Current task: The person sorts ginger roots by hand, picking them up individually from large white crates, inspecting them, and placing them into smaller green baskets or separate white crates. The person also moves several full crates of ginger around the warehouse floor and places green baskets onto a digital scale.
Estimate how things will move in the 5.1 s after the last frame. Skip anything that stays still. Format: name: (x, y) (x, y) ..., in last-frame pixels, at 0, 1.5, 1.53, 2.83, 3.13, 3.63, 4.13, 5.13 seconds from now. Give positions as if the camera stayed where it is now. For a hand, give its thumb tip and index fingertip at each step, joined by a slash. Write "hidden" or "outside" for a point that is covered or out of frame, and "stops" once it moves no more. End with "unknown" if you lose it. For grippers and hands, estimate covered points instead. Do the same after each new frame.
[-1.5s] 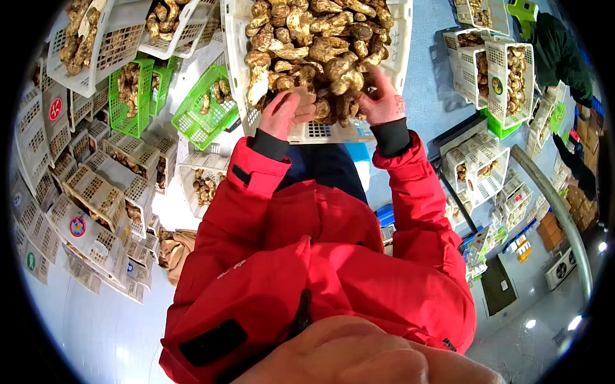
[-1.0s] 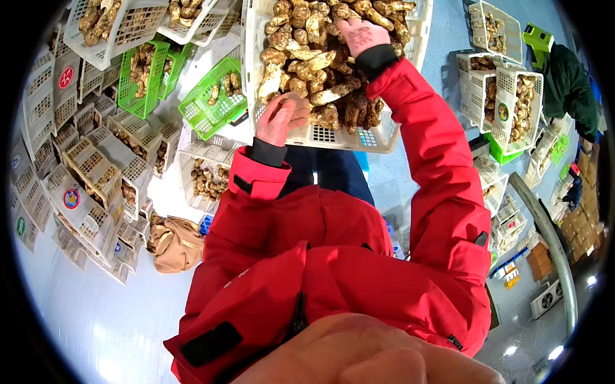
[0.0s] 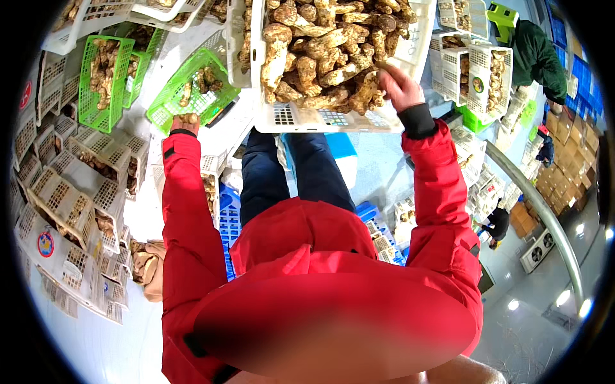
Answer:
plump tan root: hidden hidden hidden (347, 40) (313, 51) (360, 86) (356, 81) hidden
left hand: (171, 117)/(179, 112) (298, 94)/(307, 91) (298, 96)/(306, 92) (342, 67)/(337, 57) (300, 71)/(313, 71) (348, 110)/(346, 99) (342, 108)/(345, 101) (276, 121)/(285, 116)
right hand: (382, 73)/(382, 63) (368, 10)/(365, 4) (373, 1)/outside (388, 15)/(368, 11) outside outside outside (453, 26)/(439, 16)

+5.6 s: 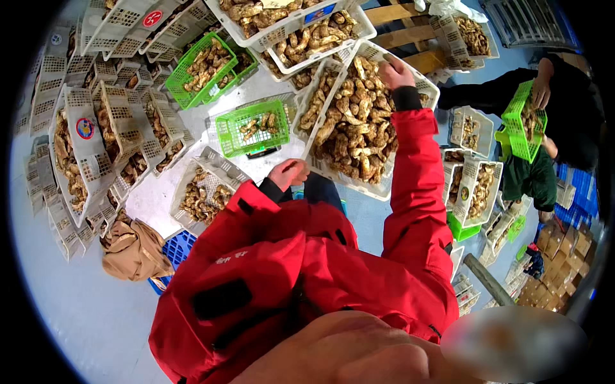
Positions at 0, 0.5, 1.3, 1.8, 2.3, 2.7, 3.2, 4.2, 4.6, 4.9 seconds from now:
green basket with a few roots: (253, 128) (253, 128) (253, 128) (253, 128) (253, 128) (253, 128) (257, 130) (222, 168) (229, 231) (232, 226)
green basket full of roots: (525, 120) (525, 120) (525, 120) (525, 120) (341, 98) (186, 170) (203, 206) (254, 149) stops
thick root with round brown cap: hidden hidden hidden hidden hidden hidden (279, 123) (249, 153) (246, 219) (256, 210)
curved root with brown cap: hidden hidden hidden hidden hidden hidden (271, 122) (238, 153) (236, 222) (245, 211)
short pale root: hidden hidden hidden hidden hidden hidden (254, 125) (209, 154) (216, 233) (223, 215)
slender tan root: hidden hidden hidden hidden hidden hidden (255, 133) (216, 168) (222, 240) (226, 224)
left hand: (297, 165)/(303, 163) (297, 165)/(300, 162) (261, 152)/(268, 147) (376, 136)/(372, 142) (335, 138)/(340, 132) (202, 217)/(204, 210) (216, 245)/(219, 242) (227, 203)/(235, 195) (242, 254)/(242, 248) (255, 246)/(256, 244)
right hand: (381, 65)/(384, 55) (331, 38)/(328, 27) (317, 50)/(309, 46) (415, 151)/(400, 148) (367, 166)/(357, 167) (267, 173)/(267, 177) (278, 138)/(275, 139) (249, 182)/(250, 181) (251, 243)/(255, 248) (257, 197)/(257, 197)

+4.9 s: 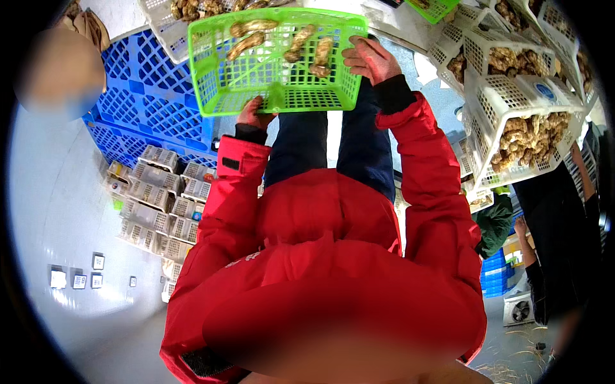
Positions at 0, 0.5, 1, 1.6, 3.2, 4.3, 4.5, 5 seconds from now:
green basket with a few roots: (277, 61) (279, 63) (274, 57) (295, 51) (292, 53) (296, 43) (310, 47) (320, 36)
thick root with round brown cap: (322, 58) (326, 67) (321, 60) (341, 63) (337, 12) (494, 16) (569, 74) (591, 144)
curved root with brown cap: (299, 44) (315, 50) (311, 46) (334, 47) (319, 30) (312, 18) (323, 24) (325, 18)
short pale root: (253, 27) (272, 23) (264, 23) (292, 13) (281, 17) (270, 4) (287, 2) outside
slender tan root: (245, 45) (263, 39) (255, 40) (279, 29) (271, 33) (257, 20) (269, 15) (271, 4)
left hand: (267, 105)/(268, 101) (279, 94)/(283, 92) (272, 91)/(277, 88) (278, 82)/(287, 80) (281, 85)/(287, 82) (258, 70)/(265, 68) (263, 65)/(271, 63) (257, 47)/(263, 46)
right hand: (358, 47)/(349, 43) (333, 37)/(330, 33) (345, 33)/(338, 30) (357, 43)/(353, 31) (352, 26)/(362, 18) (486, 27)/(509, 33) (555, 95)/(561, 96) (582, 151)/(581, 148)

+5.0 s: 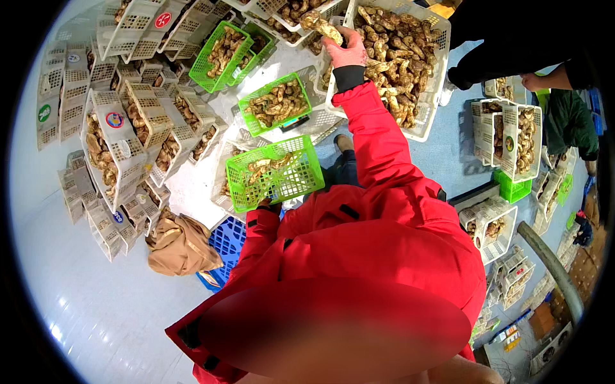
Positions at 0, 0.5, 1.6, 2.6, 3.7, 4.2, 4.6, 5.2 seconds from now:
green basket with a few roots: (274, 173) (275, 166) (284, 169) (289, 174) (282, 181) (285, 191) (286, 184) (287, 179)
thick root with round brown cap: (322, 26) (325, 20) (312, 19) (297, 93) hidden hidden hidden hidden
curved root with brown cap: (282, 161) (284, 152) (291, 156) (295, 160) (285, 167) (289, 174) (290, 166) (292, 163)
short pale root: (259, 164) (262, 153) (267, 160) (273, 165) (265, 175) (269, 182) (268, 173) (269, 168)
slender tan root: (257, 175) (258, 164) (265, 170) (271, 175) (264, 186) (267, 192) (267, 183) (266, 179)
left hand: (267, 195)/(270, 193) (269, 189)/(273, 188) (275, 193)/(277, 189) (282, 197)/(283, 193) (280, 206)/(281, 202) (284, 216)/(284, 211) (284, 209)/(284, 204) (283, 206)/(284, 201)
right hand: (326, 40)/(341, 29) (333, 32)/(347, 23) (320, 34)/(333, 21) (312, 83)/(320, 79) (387, 56)/(386, 56) (371, 13)/(376, 6) (385, 14)/(395, 15) (381, 32)/(378, 31)

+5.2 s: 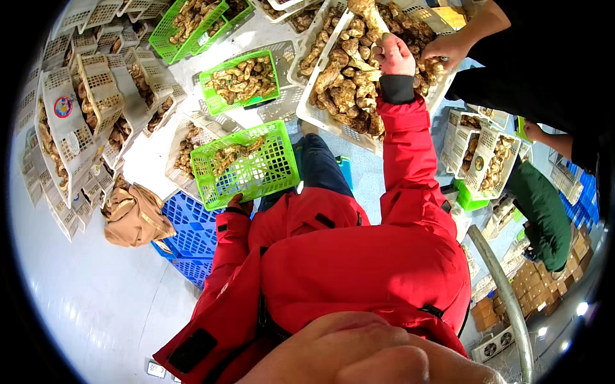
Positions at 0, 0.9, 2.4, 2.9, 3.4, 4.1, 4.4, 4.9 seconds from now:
green basket with a few roots: (245, 164) (245, 169) (249, 167) (250, 168) (249, 169) (250, 167) (256, 170) (260, 186)
curved root with brown cap: (252, 147) (250, 152) (256, 150) (256, 150) (255, 150) (257, 149) (261, 151) (260, 170)
short pale root: (228, 151) (227, 159) (233, 155) (233, 155) (231, 156) (232, 155) (237, 158) (243, 180)
slender tan root: (224, 162) (225, 169) (230, 166) (231, 166) (229, 168) (230, 166) (236, 170) (245, 190)
large pale thick-stemmed root: (368, 14) (315, 50) hidden hidden hidden hidden hidden hidden
pale root with knobby cap: hidden hidden hidden hidden (361, 62) (359, 65) (264, 99) hidden
left hand: (240, 193)/(240, 187) (242, 198)/(242, 193) (244, 196)/(246, 191) (244, 196)/(246, 191) (244, 197)/(245, 192) (246, 194)/(249, 190) (251, 196)/(257, 194) (267, 212)/(268, 211)
right hand: (390, 39)/(386, 35) (344, 72)/(353, 57) (365, 69)/(370, 58) (364, 71)/(363, 63) (365, 60)/(368, 55) (372, 77)/(379, 63) (276, 109)/(279, 103) (248, 150)/(247, 149)

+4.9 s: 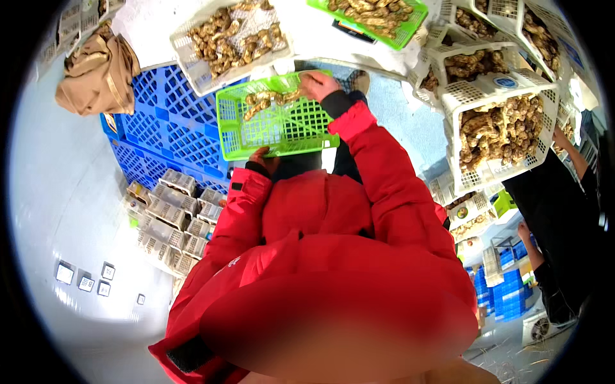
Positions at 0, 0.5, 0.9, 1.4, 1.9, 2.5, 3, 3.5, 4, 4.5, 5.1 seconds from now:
green basket with a few roots: (276, 115) (279, 119) (267, 117) (264, 95) (324, 70) (323, 79) (299, 96) (298, 94) (290, 85) (267, 89) (263, 85)
curved root with brown cap: (287, 97) (292, 100) (280, 96) (278, 79) (374, 69) (366, 84) (328, 81) (338, 76) (312, 71) (288, 67) (284, 63)
short pale root: (260, 97) (262, 95) (250, 96) (247, 75) (321, 19) (319, 35) (277, 59) (282, 54) (270, 49) (251, 66) (243, 62)
slender tan root: (256, 109) (255, 106) (246, 107) (239, 86) (300, 30) (297, 47) (262, 81) (277, 99) (294, 96) (365, 34) hidden
left hand: (269, 150)/(270, 149) (264, 147)/(267, 149) (254, 146)/(258, 145) (244, 123)/(249, 120) (283, 98)/(295, 98) (288, 113)/(295, 115) (271, 142)/(275, 138) (277, 145)/(273, 129) (265, 128)/(267, 124) (252, 129)/(257, 127) (250, 131)/(251, 125)
right hand: (308, 77)/(304, 73) (345, 84)/(344, 81) (343, 94)/(341, 89) (377, 114)/(375, 105) (392, 98)/(403, 80) (321, 77)/(319, 65) (269, 84)/(269, 79) (278, 93)/(274, 82) (293, 95)/(288, 75) (371, 20)/(366, 18) (558, 207)/(563, 186)

